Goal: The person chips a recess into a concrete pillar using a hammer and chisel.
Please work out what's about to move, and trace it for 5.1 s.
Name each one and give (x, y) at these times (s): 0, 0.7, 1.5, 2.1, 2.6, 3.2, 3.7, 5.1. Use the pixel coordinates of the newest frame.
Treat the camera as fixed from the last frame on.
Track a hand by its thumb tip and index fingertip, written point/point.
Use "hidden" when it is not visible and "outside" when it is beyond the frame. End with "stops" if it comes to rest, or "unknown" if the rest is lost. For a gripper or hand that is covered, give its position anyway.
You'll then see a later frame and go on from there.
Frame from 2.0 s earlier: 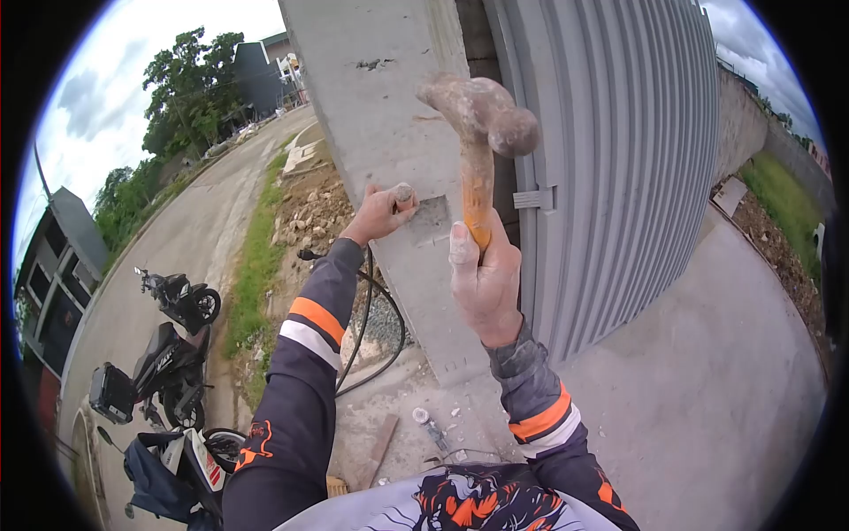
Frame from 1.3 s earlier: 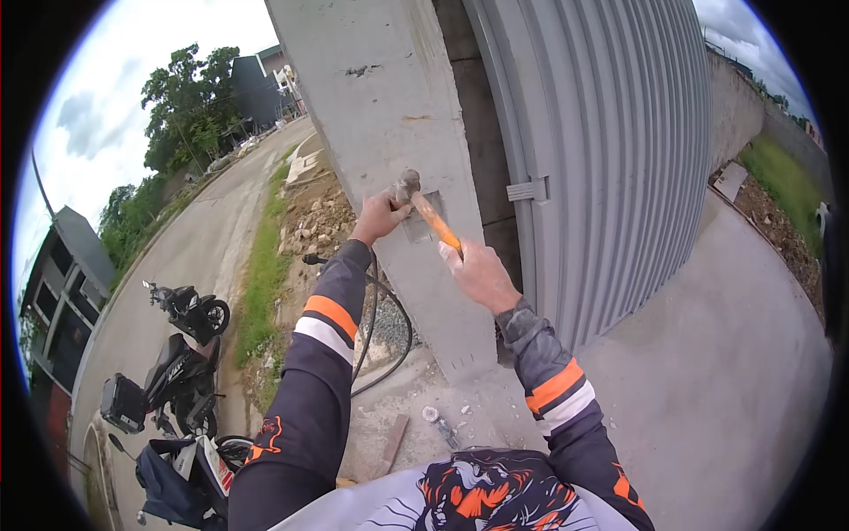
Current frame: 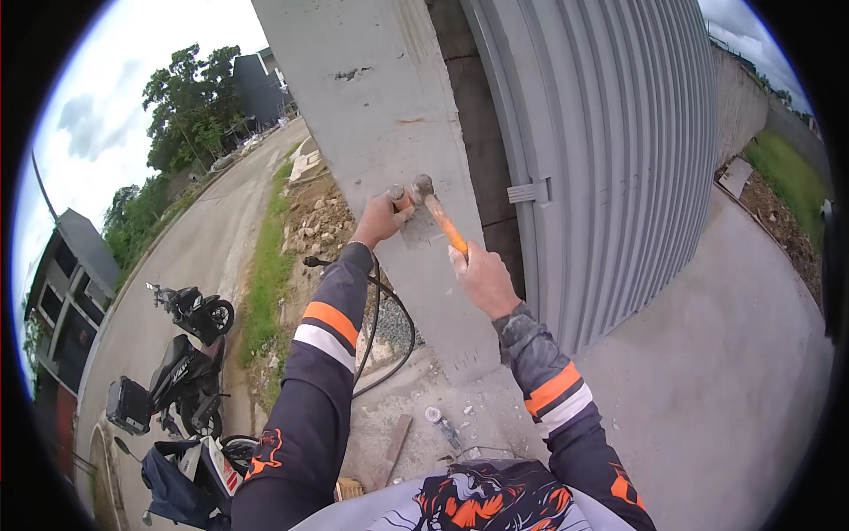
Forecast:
ball-peen hammer with orange handle: (440, 216) (507, 189) (501, 253) (537, 297) (500, 257) (516, 290) (592, 343) (586, 393)
steel chisel with orange grip: (399, 198) (404, 196) (439, 246) (431, 240) (415, 225) (445, 272) (432, 222) (425, 232)
left hand: (409, 203)/(406, 197) (412, 208)/(408, 202) (438, 250)/(441, 240) (426, 241)/(434, 228) (411, 234)/(418, 219) (437, 280)/(444, 265) (427, 227)/(431, 213) (419, 237)/(423, 222)
right hand: (452, 248)/(468, 256) (498, 252)/(500, 257) (511, 283)/(515, 292) (539, 334)/(539, 346) (480, 293)/(482, 299) (513, 321)/(518, 329) (539, 355)/(527, 343) (520, 363)/(513, 334)

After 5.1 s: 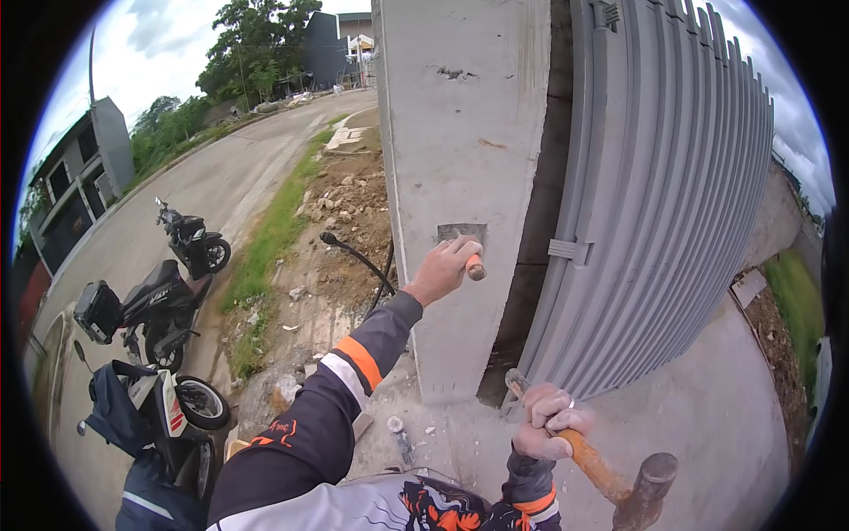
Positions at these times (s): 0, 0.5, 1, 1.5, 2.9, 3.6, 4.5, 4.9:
ball-peen hammer with orange handle: (600, 475) (513, 365) (536, 363) (626, 435) (534, 375) (533, 289) (542, 422) (556, 376)
steel chisel with orange grip: (472, 263) (467, 260) (478, 279) (474, 260) (485, 290) (462, 231) (457, 270) (451, 241)
left hand: (464, 264)/(475, 252) (461, 264)/(472, 254) (470, 279)/(482, 268) (465, 261)/(476, 248) (478, 292)/(491, 279) (462, 236)/(463, 224) (471, 267)/(472, 257) (459, 249)/(458, 245)
right hand: (552, 436)/(548, 404) (487, 356)/(490, 355) (524, 386)/(520, 392) (574, 424)/(570, 400) (525, 392)/(523, 399) (514, 315)/(506, 332) (539, 441)/(536, 455) (536, 396)/(532, 405)

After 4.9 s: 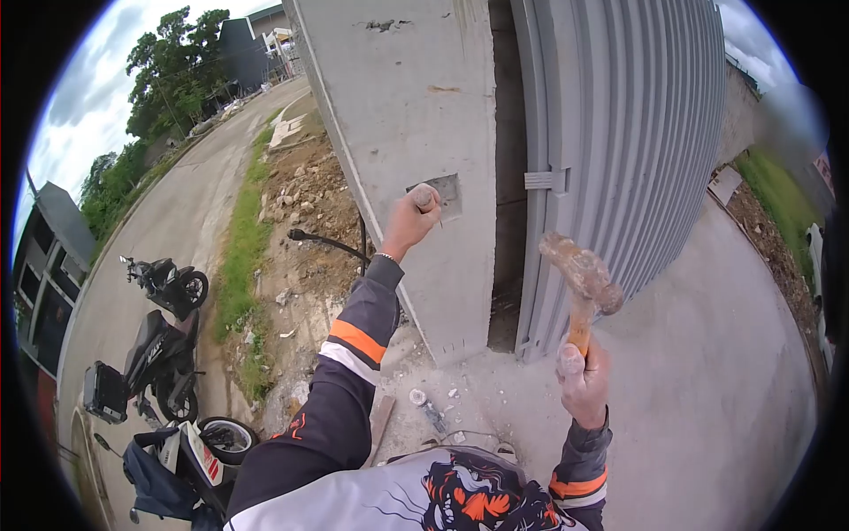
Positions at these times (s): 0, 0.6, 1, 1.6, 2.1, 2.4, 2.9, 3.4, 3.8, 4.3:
ball-peen hammer with orange handle: (580, 319) (605, 372) (647, 388) (638, 385) (557, 409) (521, 434) (487, 422) (492, 416) (482, 411) (480, 419)
steel chisel with orange grip: (424, 200) (475, 231) (426, 250) (447, 273) (455, 457) (440, 470) (425, 477) (456, 405) (450, 376) (461, 375)
left hand: (435, 207)/(433, 203) (481, 231)/(480, 223) (440, 248)/(439, 244) (454, 272)/(456, 267) (454, 458)/(452, 456) (433, 470)/(433, 470) (418, 477)/(418, 476) (459, 405)/(456, 402) (453, 378)/(454, 372) (460, 377)/(463, 373)
right hand: (566, 346)/(561, 354) (595, 391)/(588, 406) (643, 403)/(634, 421) (635, 397)/(629, 413) (560, 424)/(564, 431) (520, 448)/(526, 455) (490, 432)/(497, 436) (492, 424)/(500, 427) (480, 418)/(482, 424) (477, 423)/(476, 428)

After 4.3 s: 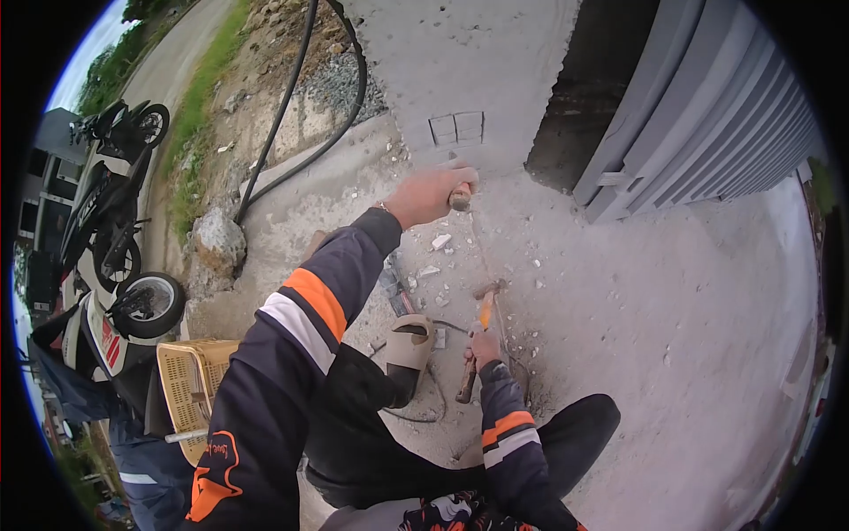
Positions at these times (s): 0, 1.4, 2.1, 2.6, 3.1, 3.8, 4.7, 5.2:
ball-peen hammer with orange handle: (484, 315) (540, 285) (498, 202) (561, 288) (682, 462) (525, 209) (580, 264) (521, 200)
steel chisel with orange grip: (460, 192) (473, 153) (465, 124) (509, 186) (485, 146) (488, 138) stops
left hand: (457, 197)/(469, 188) (468, 159)/(479, 145) (473, 133)/(471, 119) (508, 193)/(516, 181) (480, 151)/(487, 135) (491, 140)/(490, 129) (483, 139)/(489, 128) (490, 140)/(493, 127)
right hand: (476, 322)/(471, 334) (517, 323)/(511, 327) (487, 229)/(497, 238) (542, 322)/(538, 325) (607, 474)/(589, 406) (508, 241)/(507, 248) (540, 266)/(523, 268) (512, 226)/(513, 240)

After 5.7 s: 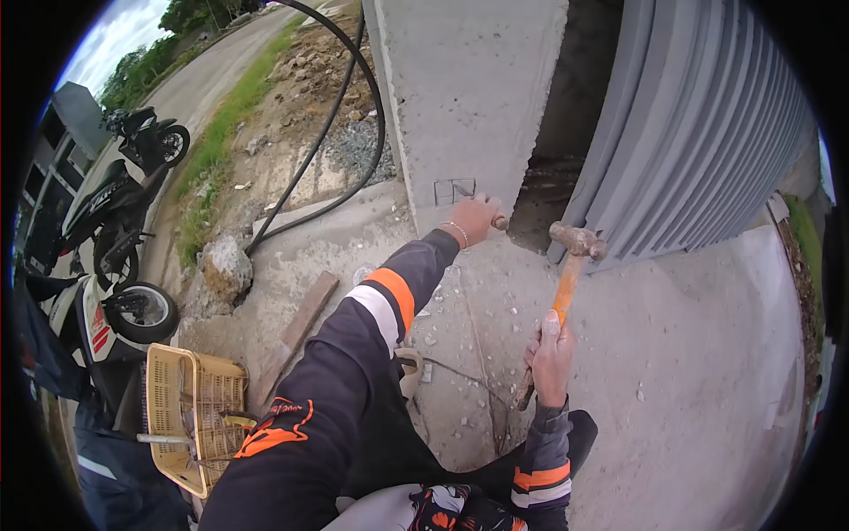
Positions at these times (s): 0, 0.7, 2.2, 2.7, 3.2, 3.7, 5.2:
ball-peen hammer with orange handle: (565, 287) (593, 239) (561, 248) (541, 277) (500, 284) (470, 216) (521, 222)
steel chisel with orange grip: (494, 218) (483, 188) (481, 190) (446, 172) (446, 179) (450, 181) (444, 187)
left hand: (486, 220)/(494, 209) (477, 191)/(482, 183) (475, 194)/(478, 183) (458, 187)/(456, 182) (453, 191)/(455, 181) (457, 186)/(457, 171) (450, 199)/(453, 191)
right hand: (555, 313)/(542, 332) (570, 258)/(543, 276) (539, 264)/(516, 280) (527, 296)/(518, 317) (495, 315)/(497, 320) (468, 235)/(477, 242) (505, 258)/(501, 269)

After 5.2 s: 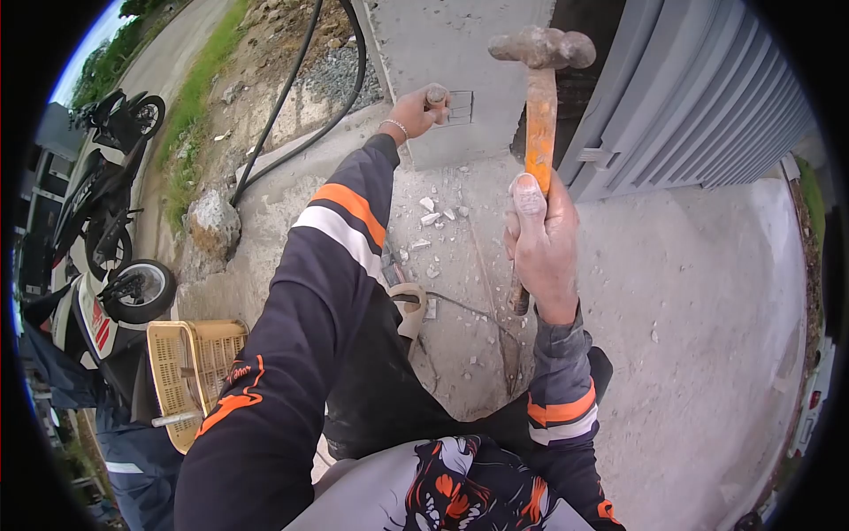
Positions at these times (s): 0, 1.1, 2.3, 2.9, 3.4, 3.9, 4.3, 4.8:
ball-peen hammer with orange handle: (540, 133) (517, 121) (516, 268) (516, 255) (501, 298) (504, 302) (508, 280) (649, 251)
steel chisel with orange grip: (436, 100) (452, 100) (492, 142) (421, 95) (415, 108) (494, 157) (483, 149) (497, 130)
left hand: (444, 113)/(447, 104) (455, 111)/(456, 99) (490, 149)/(503, 141) (440, 99)/(434, 88) (431, 119)/(430, 105) (488, 160)/(499, 154) (479, 149)/(485, 144) (484, 130)/(493, 122)
right hand: (521, 179)/(515, 194) (480, 137)/(488, 150) (510, 289)/(506, 302) (514, 285)/(515, 294) (490, 296)/(487, 301) (492, 312)/(491, 314) (498, 292)/(496, 298) (630, 240)/(599, 237)

